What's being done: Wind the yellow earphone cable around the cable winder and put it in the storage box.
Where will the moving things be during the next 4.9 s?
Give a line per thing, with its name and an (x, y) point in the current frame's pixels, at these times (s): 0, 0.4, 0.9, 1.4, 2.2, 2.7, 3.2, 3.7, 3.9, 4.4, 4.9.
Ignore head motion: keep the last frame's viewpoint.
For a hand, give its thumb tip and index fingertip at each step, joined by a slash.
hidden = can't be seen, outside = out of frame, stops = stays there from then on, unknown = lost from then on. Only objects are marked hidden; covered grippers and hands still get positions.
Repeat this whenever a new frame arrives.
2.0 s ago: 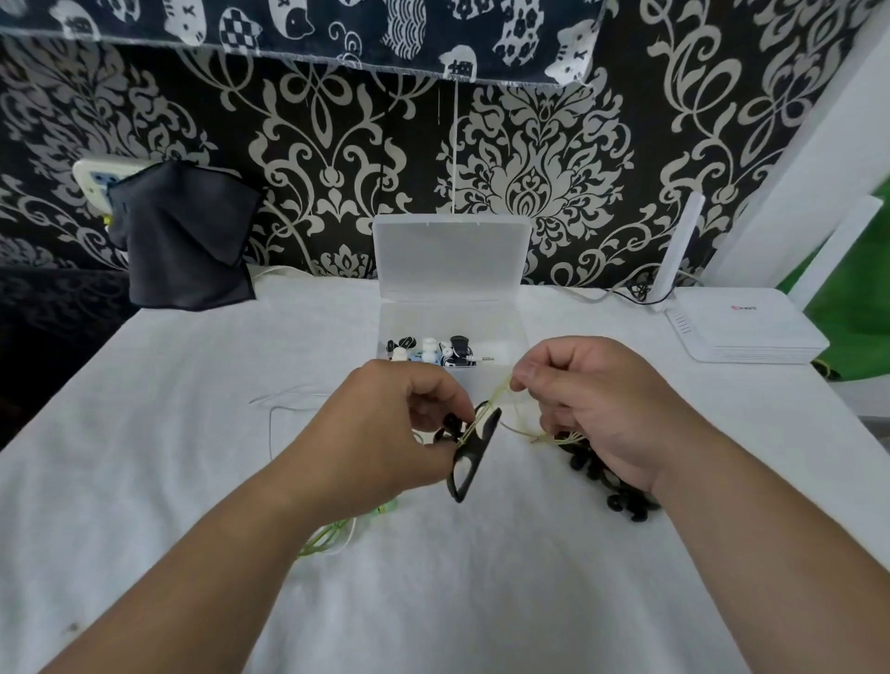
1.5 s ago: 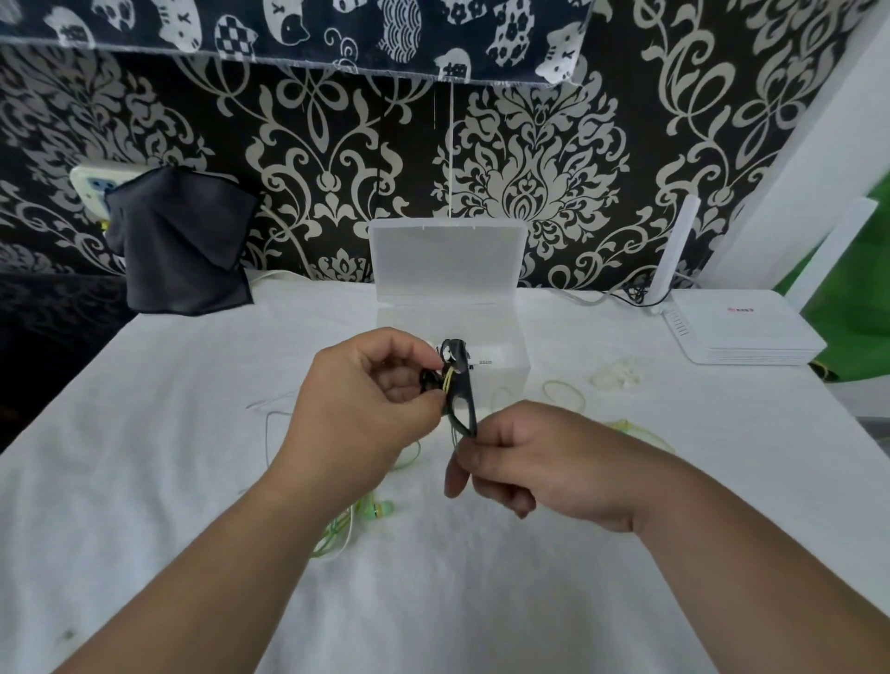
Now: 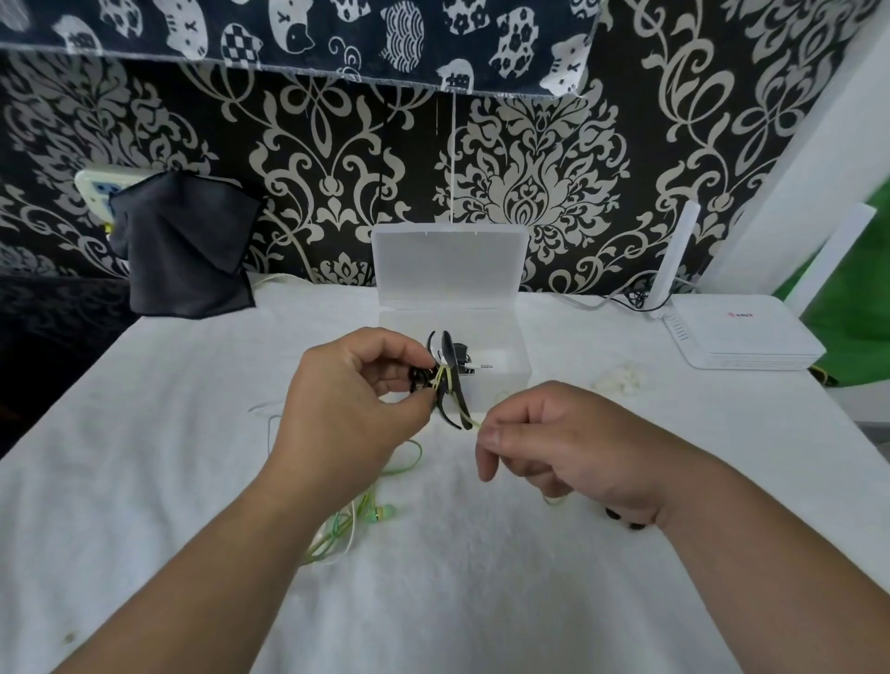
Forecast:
black cable winder: (445, 379) (487, 442) (447, 370) (462, 408) (452, 372) (443, 375) (460, 384) (477, 424) (485, 439) (497, 423) (433, 369)
yellow earphone cable: (445, 381) (496, 435) (446, 368) (473, 407) (453, 372) (444, 375) (462, 384) (487, 427) (493, 435) (500, 422) (439, 378)
left hand: (434, 394)/(435, 367) (470, 447)/(489, 424) (434, 390)/(432, 361) (445, 417)/(465, 398) (436, 392)/(437, 365) (432, 388)/(428, 358) (451, 399)/(451, 369) (455, 432)/(483, 419) (470, 441)/(492, 424) (477, 444)/(483, 408) (423, 384)/(423, 357)
right hand: (478, 432)/(486, 480) (523, 356)/(520, 396) (473, 428)/(473, 473) (501, 381)/(514, 424) (476, 413)/(466, 463) (470, 439)/(459, 502) (482, 464)/(490, 525) (499, 432)/(536, 452) (492, 393)/(504, 402) (493, 395)/(506, 421) (460, 430)/(446, 465)

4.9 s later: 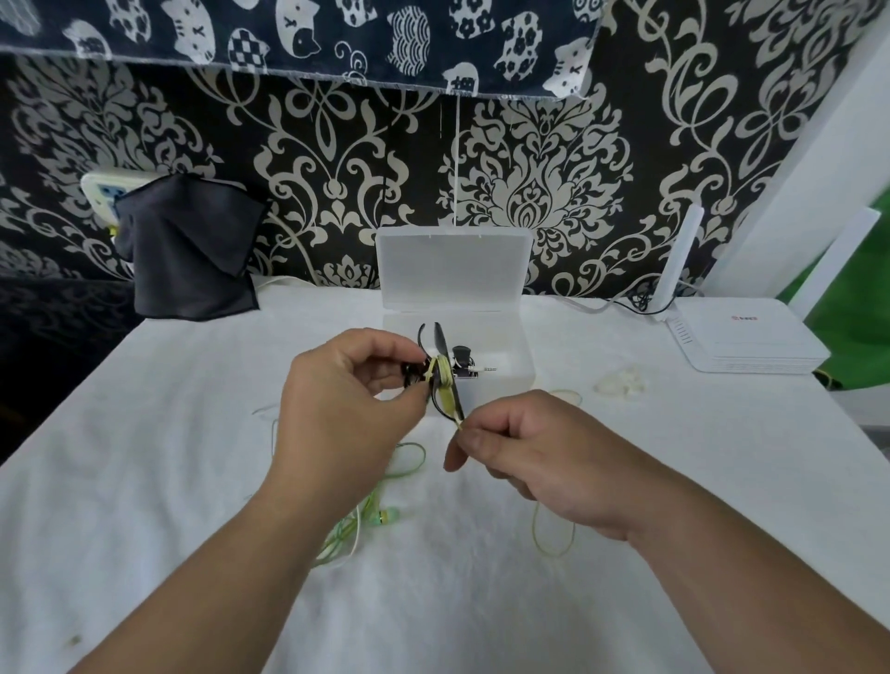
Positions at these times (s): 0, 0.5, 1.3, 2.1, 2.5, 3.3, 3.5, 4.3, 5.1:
black cable winder: (438, 372) (465, 405) (503, 438) (440, 377) (486, 453) (448, 382) (444, 381) (485, 447) (469, 390)
yellow earphone cable: (444, 381) (475, 405) (508, 441) (447, 383) (493, 456) (453, 385) (450, 385) (490, 449) (474, 393)
left hand: (428, 387)/(428, 360) (447, 425)/(472, 417) (486, 450)/(504, 400) (430, 393)/(445, 358) (474, 451)/(501, 419) (440, 400)/(432, 356) (441, 395)/(432, 357) (473, 448)/(490, 420) (452, 408)/(460, 361)
right hand: (465, 433)/(451, 468) (469, 412)/(470, 453) (513, 357)/(527, 392) (476, 418)/(477, 461) (512, 375)/(512, 409) (472, 429)/(473, 473) (474, 431)/(481, 483) (494, 376)/(505, 400) (487, 400)/(492, 447)

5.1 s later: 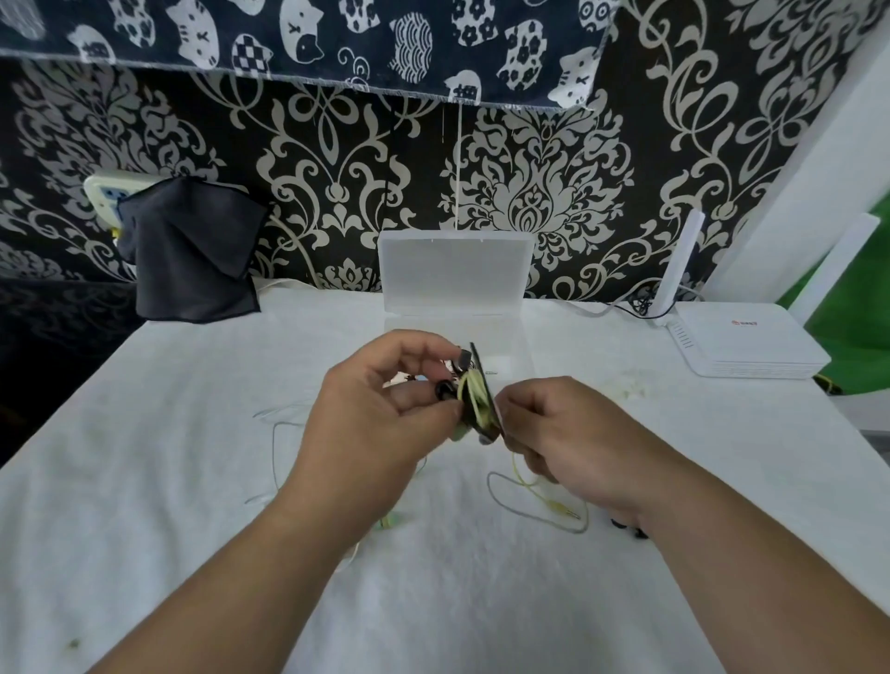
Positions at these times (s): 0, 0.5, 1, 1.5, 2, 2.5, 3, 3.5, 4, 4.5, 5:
black cable winder: (471, 395) (442, 378) (447, 380) (473, 435) (496, 430) (432, 372) (457, 402) (494, 440) (458, 387) (446, 392) (494, 447)
yellow earphone cable: (476, 397) (446, 382) (453, 386) (480, 444) (500, 431) (436, 375) (464, 407) (498, 446) (460, 388) (452, 393) (500, 451)
left hand: (454, 413)/(462, 366) (431, 394)/(447, 355) (433, 394)/(454, 353) (456, 441)/(491, 434) (477, 438)/(504, 390) (424, 388)/(435, 347) (444, 400)/(473, 379) (476, 439)/(504, 396) (449, 397)/(454, 358) (436, 401)/(460, 359) (475, 446)/(506, 411)
right hand: (489, 405)/(493, 452) (478, 423)/(475, 461) (478, 440)/(476, 481) (498, 395)/(498, 436) (513, 370)/(519, 413) (470, 427)/(468, 464) (483, 392)/(479, 428) (501, 371)/(513, 385) (482, 419)/(473, 460) (473, 416)/(473, 460) (507, 373)/(517, 391)

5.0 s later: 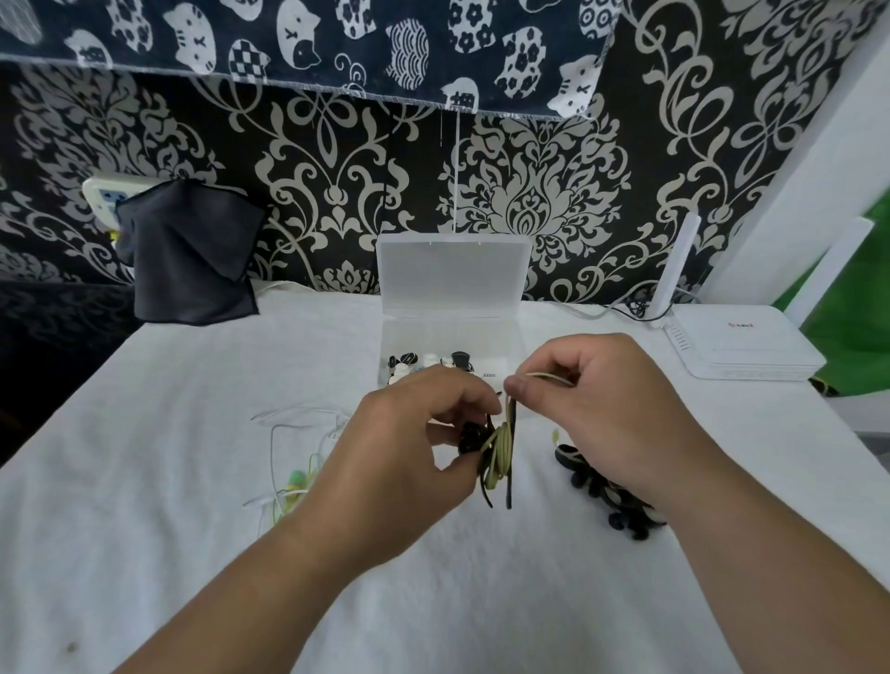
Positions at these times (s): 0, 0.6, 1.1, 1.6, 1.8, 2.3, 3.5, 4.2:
black cable winder: (492, 449) (434, 389) (471, 441) (488, 454) (504, 447) (439, 391) (468, 404) (406, 397)
yellow earphone cable: (498, 453) (439, 391) (478, 446) (495, 458) (510, 450) (445, 391) (469, 420) (437, 408)
left hand: (473, 448)/(504, 413) (426, 398)/(445, 362) (467, 440)/(499, 397) (477, 453)/(506, 404) (485, 454)/(503, 400) (433, 407)/(436, 363) (461, 405)/(476, 388) (434, 383)/(431, 394)
right hand: (505, 376)/(515, 394) (463, 441)/(466, 481) (495, 398)/(493, 432) (506, 380)/(510, 404) (508, 388)/(504, 417) (461, 441)/(451, 466) (507, 370)/(514, 422) (474, 391)/(480, 436)

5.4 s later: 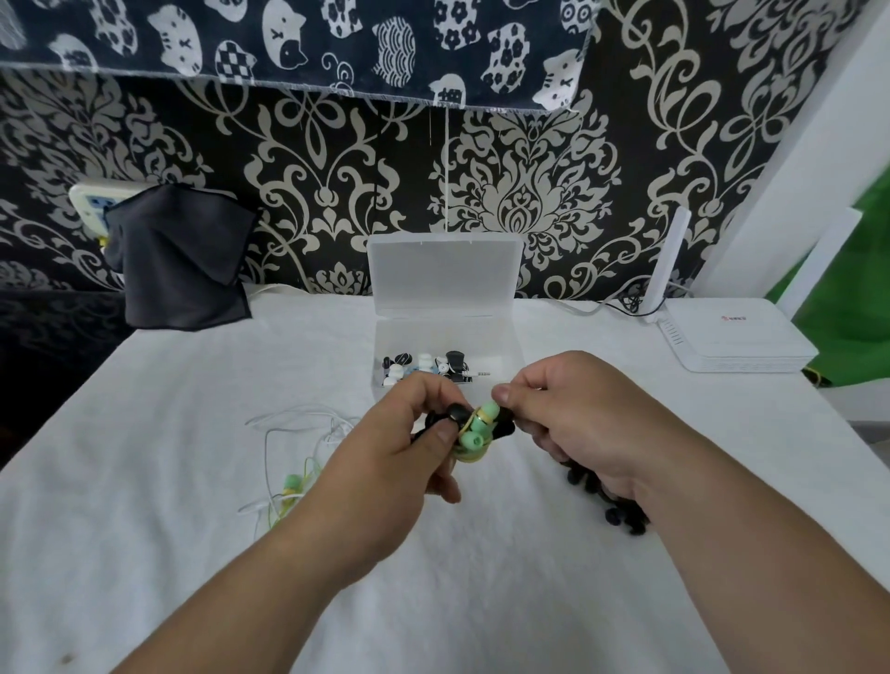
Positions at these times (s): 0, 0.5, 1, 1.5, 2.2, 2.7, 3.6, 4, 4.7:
black cable winder: (466, 422) (480, 466) (412, 439) (434, 391) (444, 398) (436, 417) (445, 416) (451, 430) (429, 413)
yellow earphone cable: (476, 434) (510, 488) (477, 447) (443, 402) (446, 395) (442, 386) (449, 388) (452, 405) (429, 398)
left hand: (443, 421)/(472, 421) (494, 467)/(506, 436) (427, 442)/(448, 384) (424, 410)/(442, 387) (440, 412)/(442, 381) (413, 379)/(430, 395) (426, 396)/(421, 396) (432, 409)/(422, 410) (417, 418)/(384, 409)
right hand: (495, 389)/(516, 429) (479, 392)/(495, 427) (417, 418)/(424, 454) (454, 406)/(446, 411) (458, 375)/(440, 364) (445, 386)/(435, 355) (462, 403)/(457, 370) (467, 423)/(456, 388) (414, 440)/(411, 406)

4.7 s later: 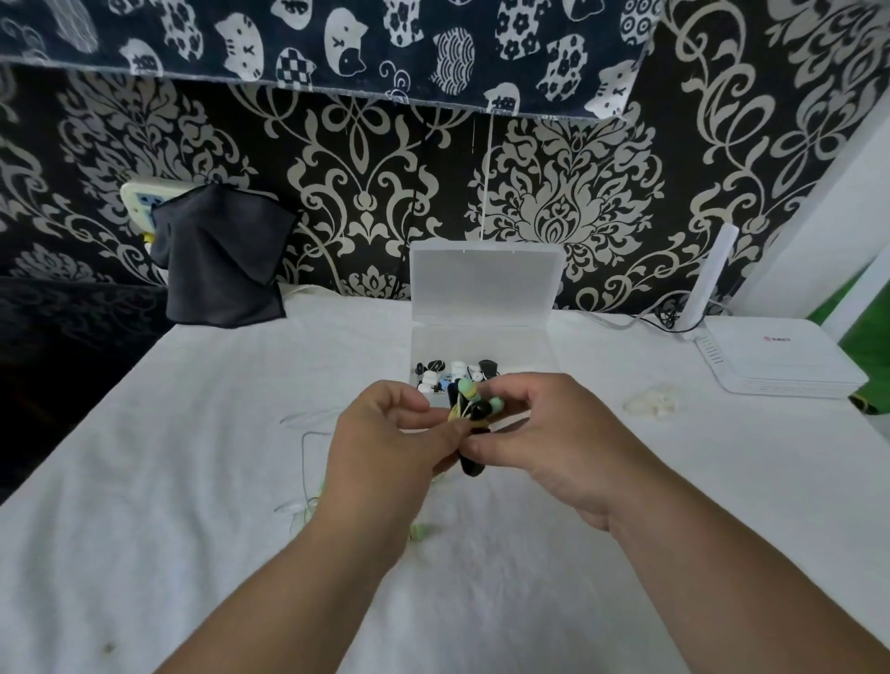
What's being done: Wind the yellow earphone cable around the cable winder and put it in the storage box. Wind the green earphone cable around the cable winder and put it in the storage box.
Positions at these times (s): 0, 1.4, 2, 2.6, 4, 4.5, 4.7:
black cable winder: (471, 424) hidden (521, 380) stops
yellow earphone cable: (473, 409) hidden (520, 383) stops
green earphone cable: (412, 531) (412, 531) (394, 515) (416, 529) (459, 474) (468, 403) (469, 407)
white earphone cable: (310, 452) (310, 452) (347, 538) (379, 538) (401, 531) (391, 465) (412, 470)
left hand: (458, 429)/(427, 417) (310, 383)/(322, 374) (400, 481)/(418, 453) (382, 459)/(404, 437) (504, 467)/(496, 405) (350, 410)/(328, 397) (325, 411)/(301, 407)
right hand: (457, 451)/(455, 416) (505, 355)/(488, 366) (453, 417)/(450, 442) (458, 463)/(406, 430) (464, 429)/(451, 433) (626, 335)/(643, 355) (656, 328)/(676, 347)

